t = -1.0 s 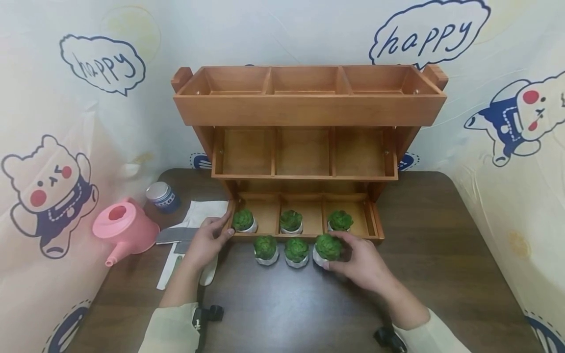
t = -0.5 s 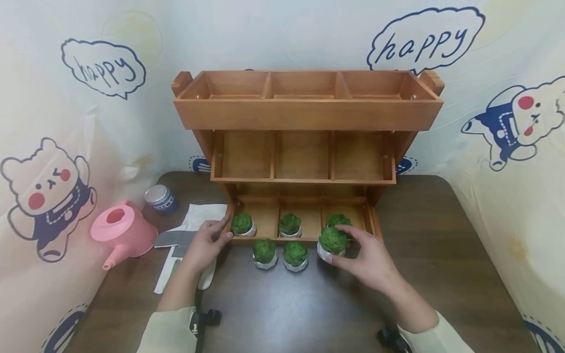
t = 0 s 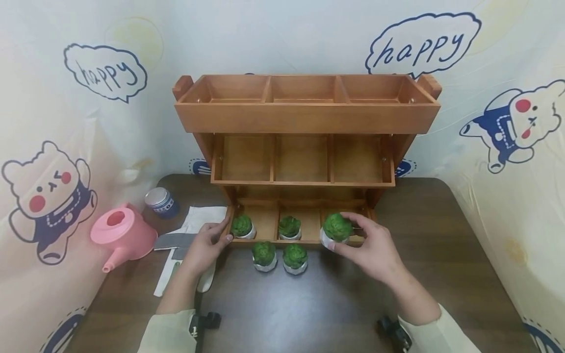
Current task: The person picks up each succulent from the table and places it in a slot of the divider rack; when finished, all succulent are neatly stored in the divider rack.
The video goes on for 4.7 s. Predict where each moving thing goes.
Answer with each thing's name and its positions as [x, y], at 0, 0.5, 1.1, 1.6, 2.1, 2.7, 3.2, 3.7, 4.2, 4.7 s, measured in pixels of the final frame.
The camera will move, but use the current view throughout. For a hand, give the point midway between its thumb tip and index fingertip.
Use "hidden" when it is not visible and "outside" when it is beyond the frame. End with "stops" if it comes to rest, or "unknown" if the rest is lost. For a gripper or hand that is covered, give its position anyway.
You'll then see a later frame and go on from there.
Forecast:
green succulent in white pot: [336, 231] [339, 218] [347, 196] [353, 171] [351, 164] stops
right hand: [327, 231] [330, 216] [340, 191] [346, 167] [345, 158] [341, 158] [344, 161] [351, 163] [358, 168] [354, 184]

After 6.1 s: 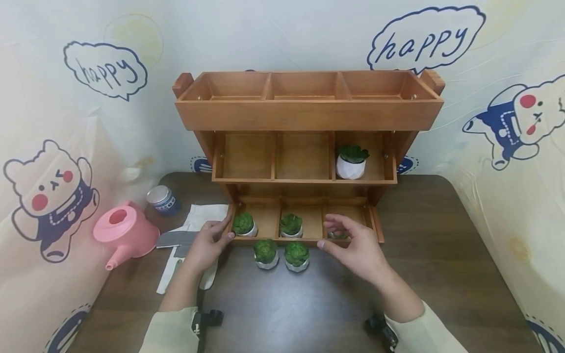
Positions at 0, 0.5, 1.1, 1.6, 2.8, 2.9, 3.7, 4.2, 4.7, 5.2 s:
green succulent in white pot: [297, 256] [297, 256] [297, 256] [295, 258] [294, 262] [294, 261] [295, 244] [294, 230] [293, 213] [292, 194]
right hand: [314, 231] [302, 246] [294, 257] [287, 259] [286, 264] [286, 262] [289, 245] [287, 233] [287, 216] [286, 197]

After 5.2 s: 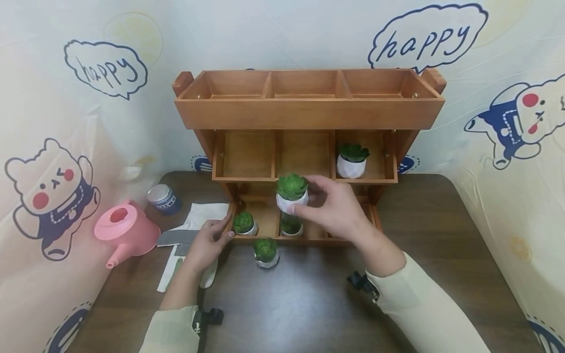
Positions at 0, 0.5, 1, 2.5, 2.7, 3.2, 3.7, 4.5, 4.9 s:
green succulent in white pot: [292, 193] [289, 178] [290, 166] [290, 160] stops
right hand: [286, 196] [284, 181] [286, 168] [288, 165] [290, 165] [295, 170] [297, 179] [289, 204] [284, 214]

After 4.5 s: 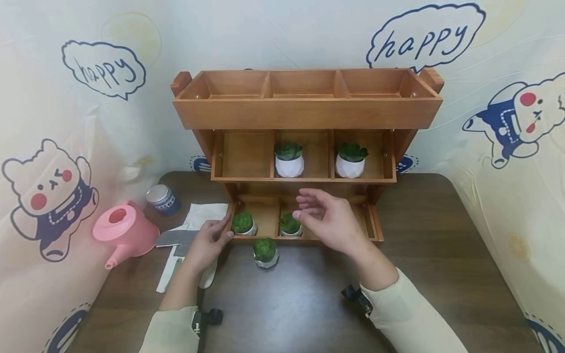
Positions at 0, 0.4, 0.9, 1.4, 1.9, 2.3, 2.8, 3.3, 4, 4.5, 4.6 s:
green succulent in white pot: [265, 253] [265, 253] [265, 253] [265, 253] [265, 253] [263, 255] [260, 257] [259, 257] [255, 260] [251, 254] [249, 249]
right hand: [288, 204] [283, 214] [275, 226] [267, 243] [263, 252] [260, 252] [255, 254] [250, 257] [246, 260] [242, 253] [241, 249]

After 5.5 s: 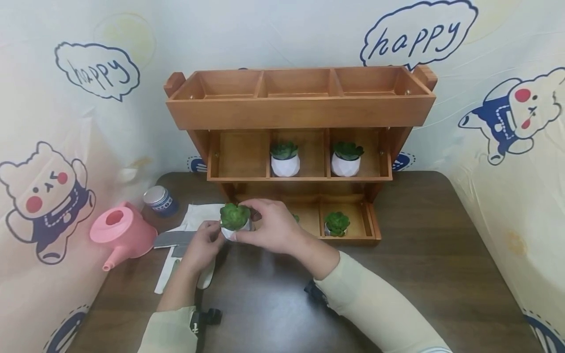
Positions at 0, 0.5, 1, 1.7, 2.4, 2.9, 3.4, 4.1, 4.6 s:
green succulent in white pot: [235, 221] [228, 198] [220, 175] [226, 159] [228, 159] stops
right hand: [226, 222] [218, 200] [211, 176] [217, 156] [223, 160] [227, 163] [234, 170] [256, 189] [282, 204]

